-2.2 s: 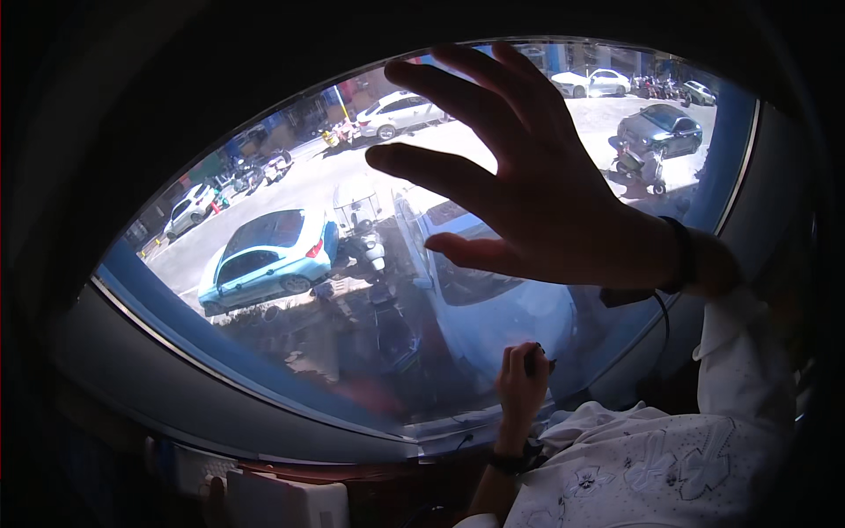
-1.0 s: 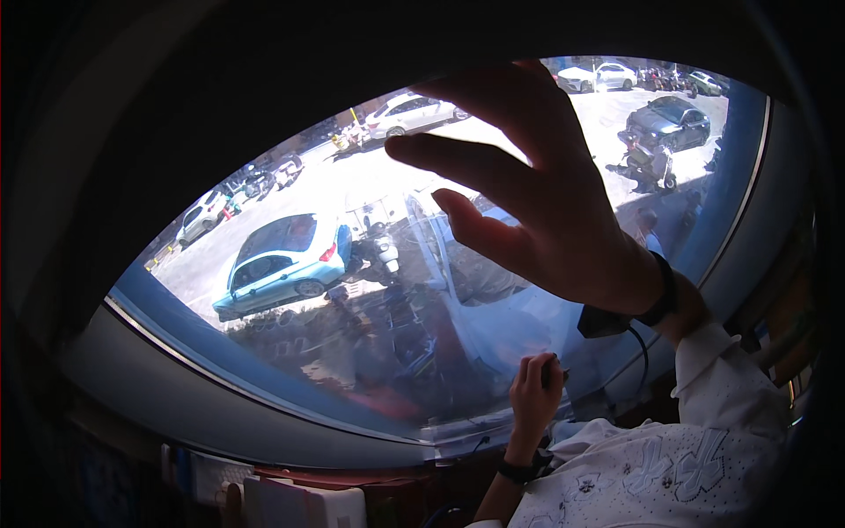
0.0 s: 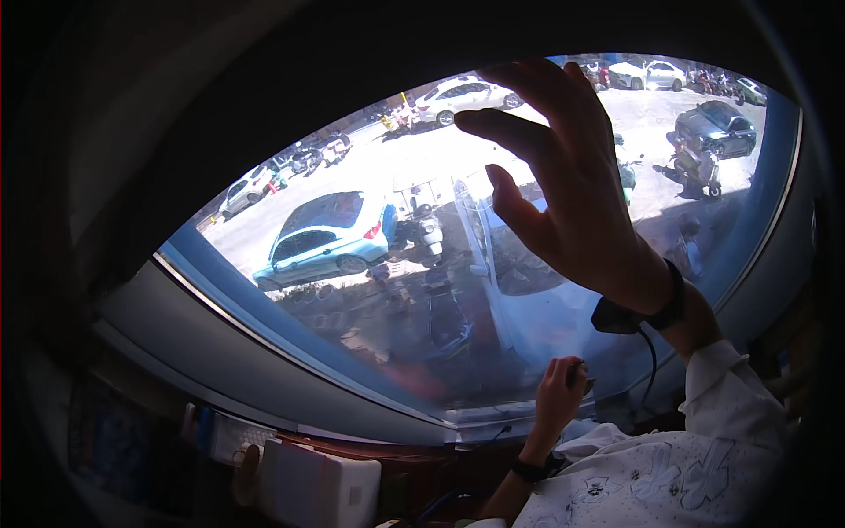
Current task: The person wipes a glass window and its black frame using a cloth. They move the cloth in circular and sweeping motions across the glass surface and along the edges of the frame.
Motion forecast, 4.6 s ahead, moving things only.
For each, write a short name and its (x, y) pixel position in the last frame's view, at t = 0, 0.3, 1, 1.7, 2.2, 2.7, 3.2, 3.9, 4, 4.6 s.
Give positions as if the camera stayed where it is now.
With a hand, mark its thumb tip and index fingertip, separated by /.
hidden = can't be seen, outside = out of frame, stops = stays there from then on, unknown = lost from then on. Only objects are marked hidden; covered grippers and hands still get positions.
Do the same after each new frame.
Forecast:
brown cleaning cloth: (574, 376) (577, 379) (513, 366) (496, 150) hidden hidden hidden (368, 410) (305, 403) (232, 392)
left hand: (581, 368)/(576, 361) (580, 371)/(576, 365) (519, 358)/(510, 352) (500, 188)/(476, 161) unknown
right hand: (492, 172)/(458, 125) (529, 159)/(524, 102) (547, 369)/(546, 360) (569, 387)/(567, 385) (574, 401)/(572, 399) (602, 390)/(601, 387) (536, 396)/(532, 420) (354, 393)/(349, 412) (295, 383)/(291, 390) (240, 406)/(214, 381)

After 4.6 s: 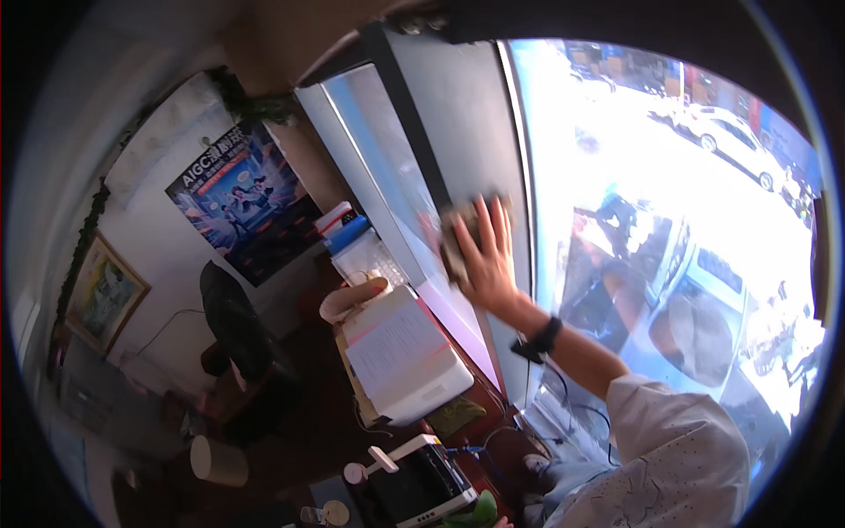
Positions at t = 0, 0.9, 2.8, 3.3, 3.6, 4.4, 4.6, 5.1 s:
brown cleaning cloth: (458, 238) (487, 129) hidden (481, 229) (482, 245) (505, 286) stops
left hand: outside/(504, 518) (487, 523)/(479, 508) outside (483, 522)/(469, 514) (427, 490)/(396, 493) (392, 463)/(371, 472) (392, 459)/(381, 471) (395, 463)/(390, 473)
right hand: (452, 256)/(450, 214) (448, 150)/(490, 113) (429, 154)/(433, 111) (463, 243)/(488, 207) (468, 241)/(476, 213) (482, 294)/(509, 266) stops

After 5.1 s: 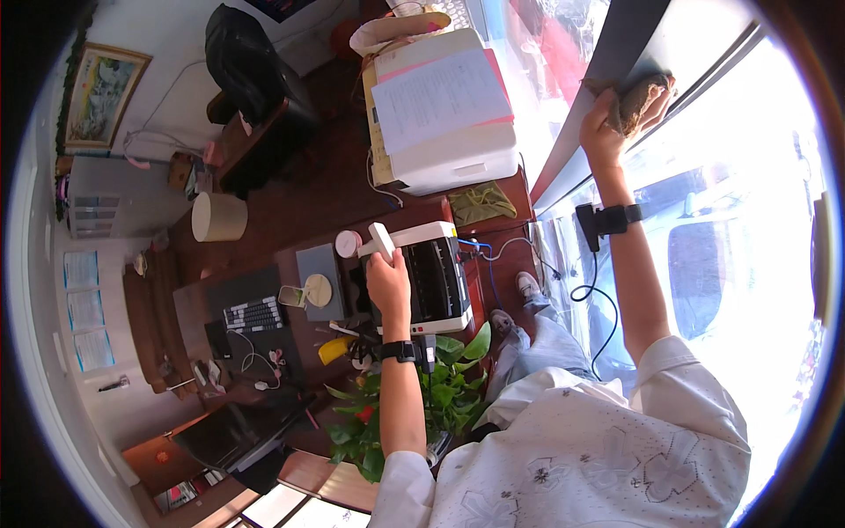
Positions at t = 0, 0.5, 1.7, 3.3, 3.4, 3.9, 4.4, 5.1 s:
brown cleaning cloth: (639, 102) (596, 148) hidden (546, 185) (560, 218) (567, 267) (593, 250) (586, 139)
left hand: (397, 249)/(387, 260) (411, 278)/(378, 272) (414, 293)/(375, 266) (417, 307)/(380, 269) (415, 310)/(377, 272) (423, 296)/(386, 256) (423, 289)/(385, 251) (427, 301)/(383, 266)
right hand: (602, 91)/(655, 81) (606, 144)/(613, 147) unknown

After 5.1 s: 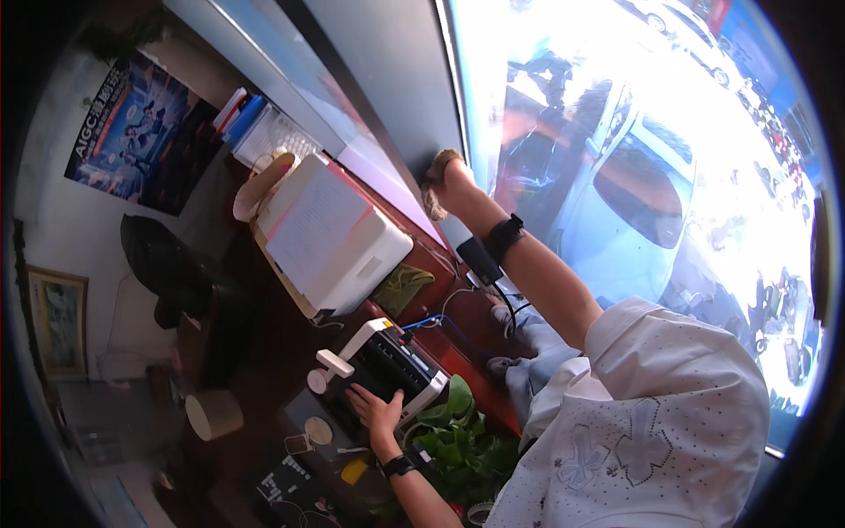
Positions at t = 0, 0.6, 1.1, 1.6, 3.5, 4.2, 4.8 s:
brown cleaning cloth: (436, 180) (452, 194) (457, 218) hidden outside (424, 201) (414, 355)
left hand: (402, 391)/(351, 385) (405, 395)/(353, 390) (406, 400)/(352, 394) (410, 414)/(360, 407) (393, 375)/(354, 368) (403, 388)/(362, 383) (388, 404)/(375, 394)
right hand: (443, 157)/(429, 157) (455, 157)/(437, 158) (444, 204)/(445, 196) (458, 224)/(454, 223) outside (425, 209)/(420, 212) (396, 341)/(390, 341)

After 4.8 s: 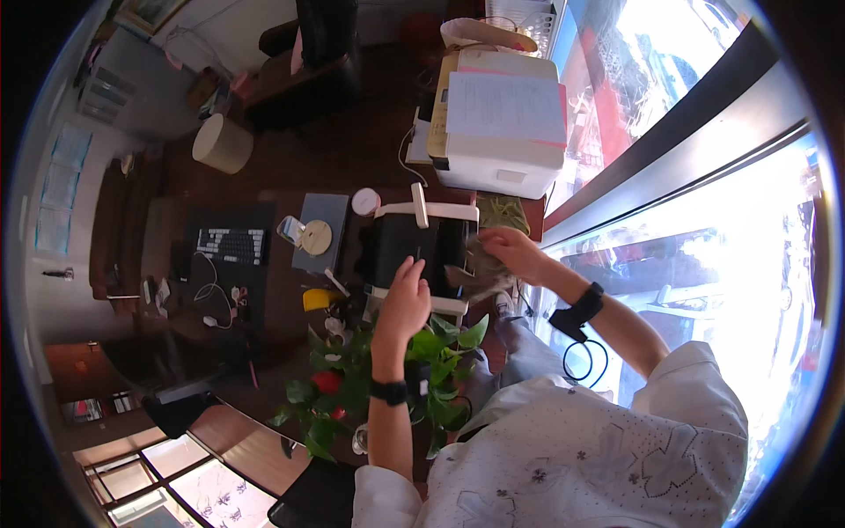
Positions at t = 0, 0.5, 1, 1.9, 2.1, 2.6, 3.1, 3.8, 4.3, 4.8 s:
brown cleaning cloth: (483, 269) (389, 270) (384, 276) (427, 298) (412, 293) (422, 249) (449, 204) (480, 251) (461, 291) (471, 266)
left hand: (424, 280)/(418, 261) (461, 346)/(457, 323) (441, 361)/(437, 339) (405, 354)/(398, 334) (408, 386)/(402, 367) (417, 383)/(411, 366) (438, 376)/(431, 358) (469, 304)/(455, 276) (470, 325)/(453, 280) (476, 322)/(456, 284)
right hand: (485, 245)/(478, 239) (419, 293)/(399, 285) (419, 283)/(395, 274) (451, 325)/(433, 316) (419, 317)/(402, 308) (448, 260)/(431, 252) (460, 218)/(444, 201) (475, 271)/(472, 254) (460, 300)/(452, 295) (468, 288)/(461, 274)

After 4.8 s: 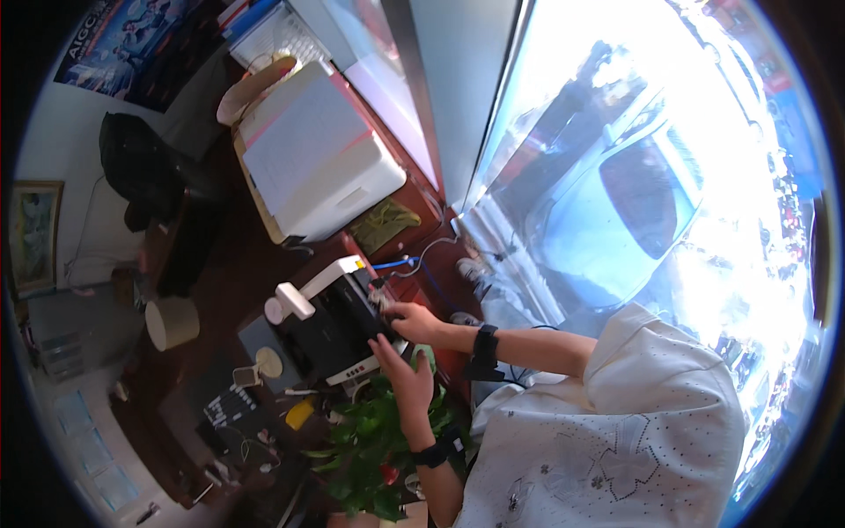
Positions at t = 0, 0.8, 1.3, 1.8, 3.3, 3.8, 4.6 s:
brown cleaning cloth: (383, 302) (566, 305) (598, 345) hidden hidden hidden (742, 487)
left hand: (418, 350)/(377, 333) (384, 328)/(356, 320) (418, 315)/(394, 302) (728, 340)/(762, 308) unknown
right hand: (394, 324)/(382, 314) (573, 299)/(562, 290) (613, 365)/(602, 354) unknown

